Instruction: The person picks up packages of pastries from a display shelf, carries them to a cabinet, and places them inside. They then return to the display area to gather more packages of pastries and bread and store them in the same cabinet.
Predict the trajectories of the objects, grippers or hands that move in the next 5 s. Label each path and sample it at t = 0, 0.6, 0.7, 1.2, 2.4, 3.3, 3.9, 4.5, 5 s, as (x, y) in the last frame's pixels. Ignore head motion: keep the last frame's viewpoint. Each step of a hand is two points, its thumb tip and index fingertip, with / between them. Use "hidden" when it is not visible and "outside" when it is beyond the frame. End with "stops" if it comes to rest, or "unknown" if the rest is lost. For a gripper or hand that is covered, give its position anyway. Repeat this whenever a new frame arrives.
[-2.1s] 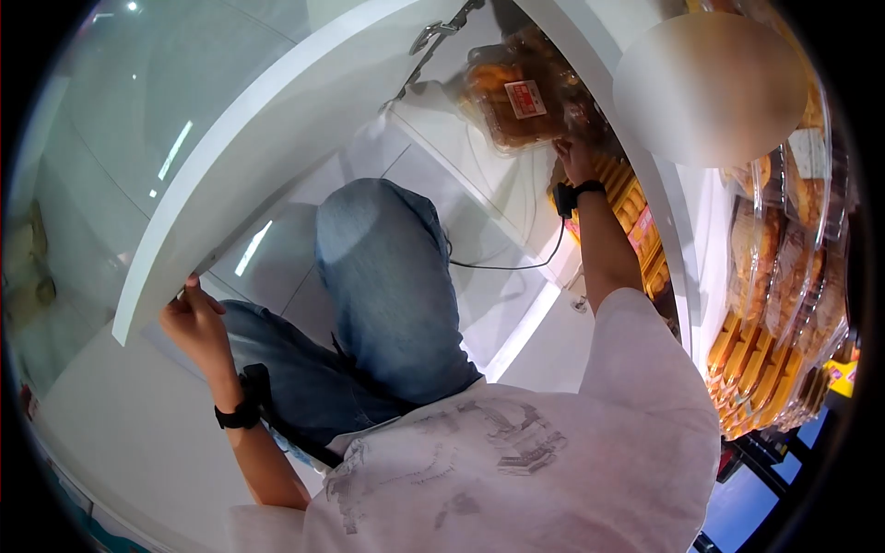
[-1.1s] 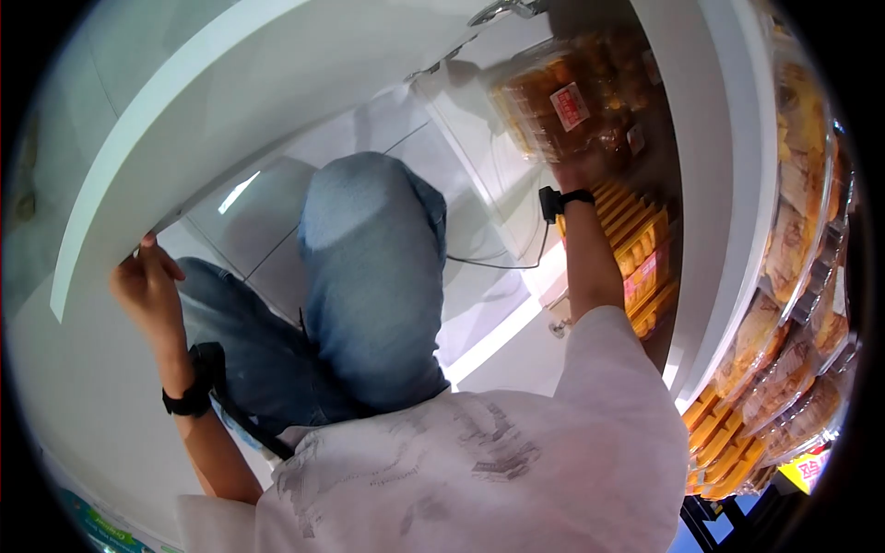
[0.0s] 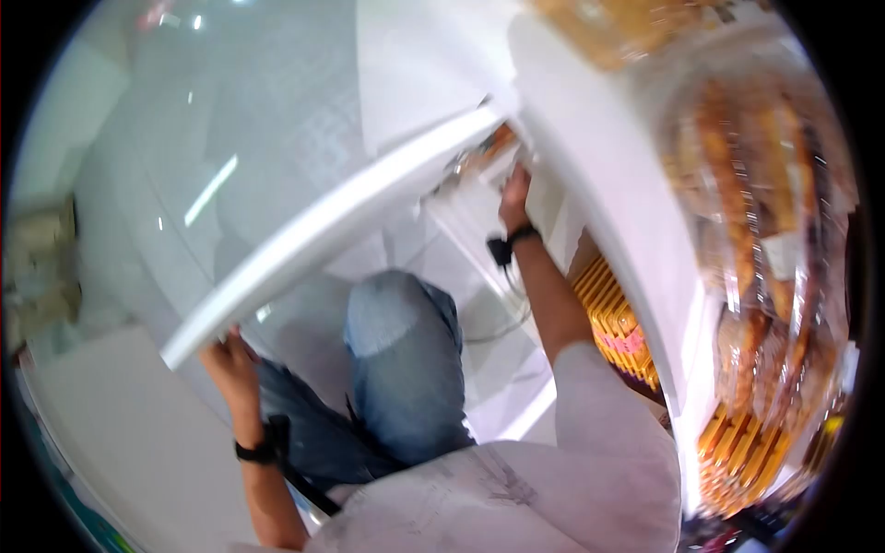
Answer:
clear box of golden buns with white label: (726, 152) (726, 152) (726, 152) (746, 96) (734, 99) (516, 320) (527, 130) (510, 127) (499, 125)
left hand: (227, 321)/(236, 323) (235, 322)/(234, 319) (237, 322)/(233, 319) (240, 334)/(231, 325) (240, 333)/(231, 326) (243, 318)/(236, 316) (238, 315)/(233, 313) stops

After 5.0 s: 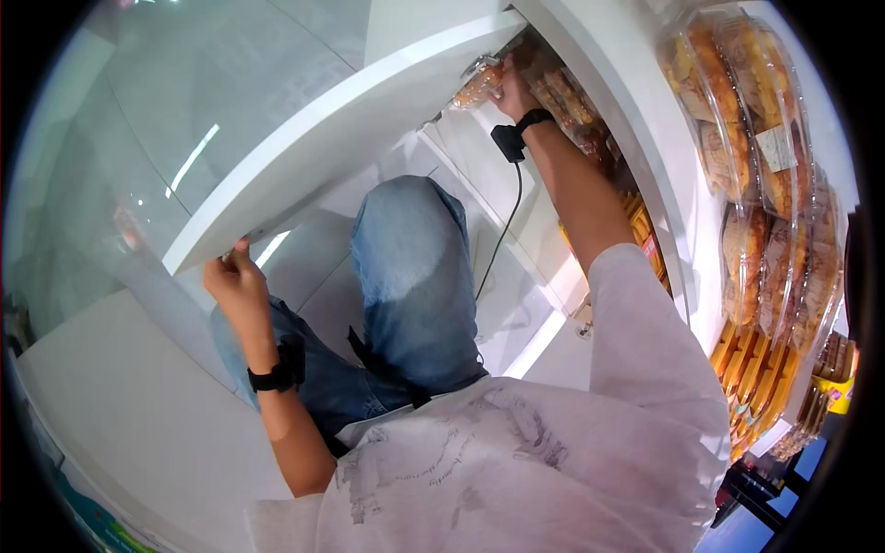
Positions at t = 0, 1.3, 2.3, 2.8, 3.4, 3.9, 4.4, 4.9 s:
clear box of golden buns with white label: hidden hidden (818, 228) (813, 375) (579, 229) (551, 83) (527, 53) (514, 54)
right hand: (510, 51)/(496, 55) (817, 231)/(808, 214) (822, 270)/(773, 231) (810, 384)/(800, 335) (624, 283)/(601, 254) (592, 105)/(577, 98) (560, 53)/(542, 46) (522, 40)/(518, 46)

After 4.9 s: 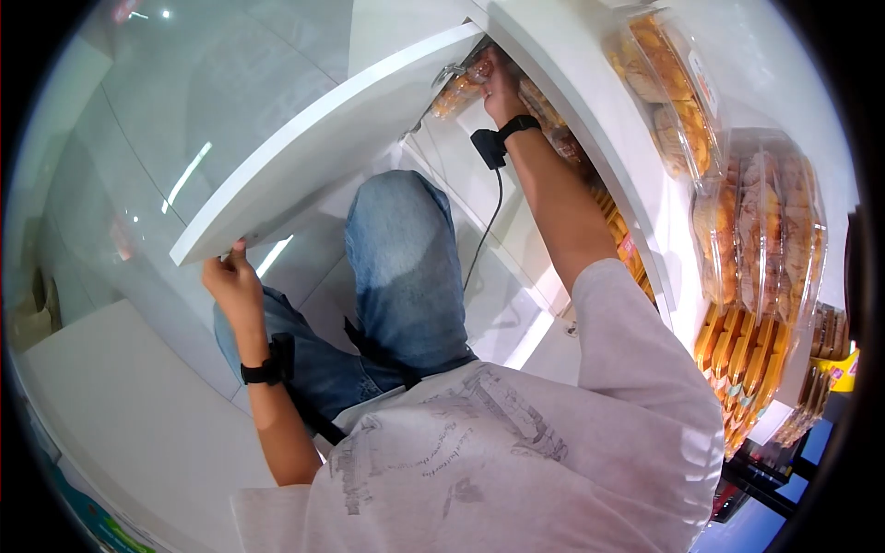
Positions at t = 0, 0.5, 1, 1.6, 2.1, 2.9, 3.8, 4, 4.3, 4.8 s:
clear box of pineapple buns with white label: (799, 228) (799, 228) (799, 228) (801, 237) (800, 234) (793, 231) (408, 344) (401, 328) (416, 331) (535, 245)
left hand: (236, 231)/(233, 239) (240, 232)/(231, 231) (242, 233)/(231, 222) (240, 235)/(232, 222) (241, 233)/(233, 228) (240, 234)/(228, 221) (323, 492)/(334, 378) (325, 432)/(333, 341) (344, 379)/(355, 298) (256, 294)/(219, 278)
right hand: (492, 49)/(489, 54) (583, 285)/(577, 274) (808, 349)/(805, 318) (823, 333)/(812, 309) (818, 329)/(823, 306) (801, 292)/(817, 281) (553, 417)/(533, 375) (500, 402)/(491, 371) (547, 386)/(516, 315) (573, 288)/(554, 269)

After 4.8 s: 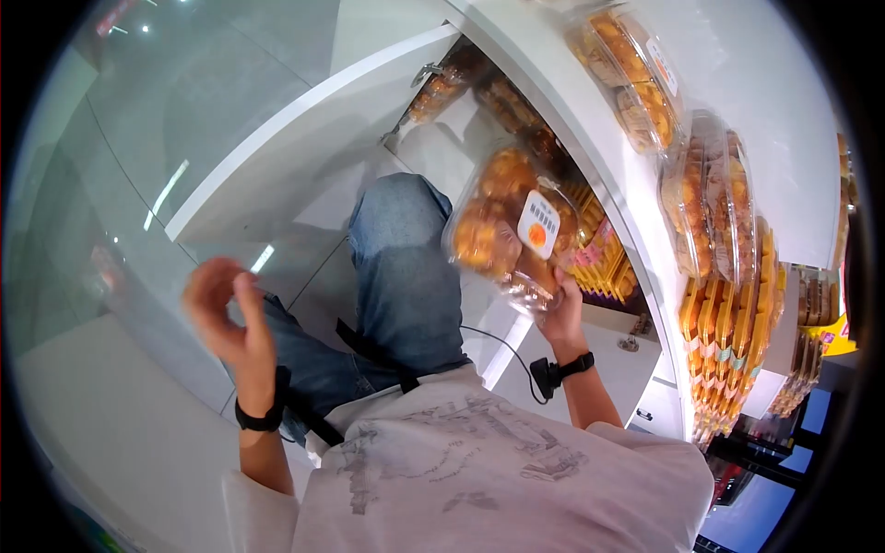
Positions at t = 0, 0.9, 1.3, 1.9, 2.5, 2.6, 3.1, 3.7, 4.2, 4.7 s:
clear box of pineapple buns with white label: (514, 229) (476, 130) stops
clear box of pineapple buns with white label: (726, 194) (726, 194) (726, 194) (726, 194) (735, 201) (742, 207) (735, 206) (763, 271) (521, 279) (502, 137)
left hand: (250, 274)/(214, 258) (216, 233)/(184, 224) (211, 240)/(203, 232) (221, 236)/(213, 229) (223, 242)/(213, 222) (222, 241)/(212, 220) (218, 237)/(209, 224) (218, 232)/(209, 222) (219, 231)/(211, 226) (219, 233)/(213, 233)
right hand: (554, 267)/(534, 252) (492, 145)/(490, 151) (487, 184)/(494, 169) (749, 296)/(742, 273) (768, 263)/(755, 256) (774, 267)/(764, 253) (764, 252)/(767, 237) (801, 361)/(784, 324) (594, 320)/(566, 297) (519, 152)/(512, 152)

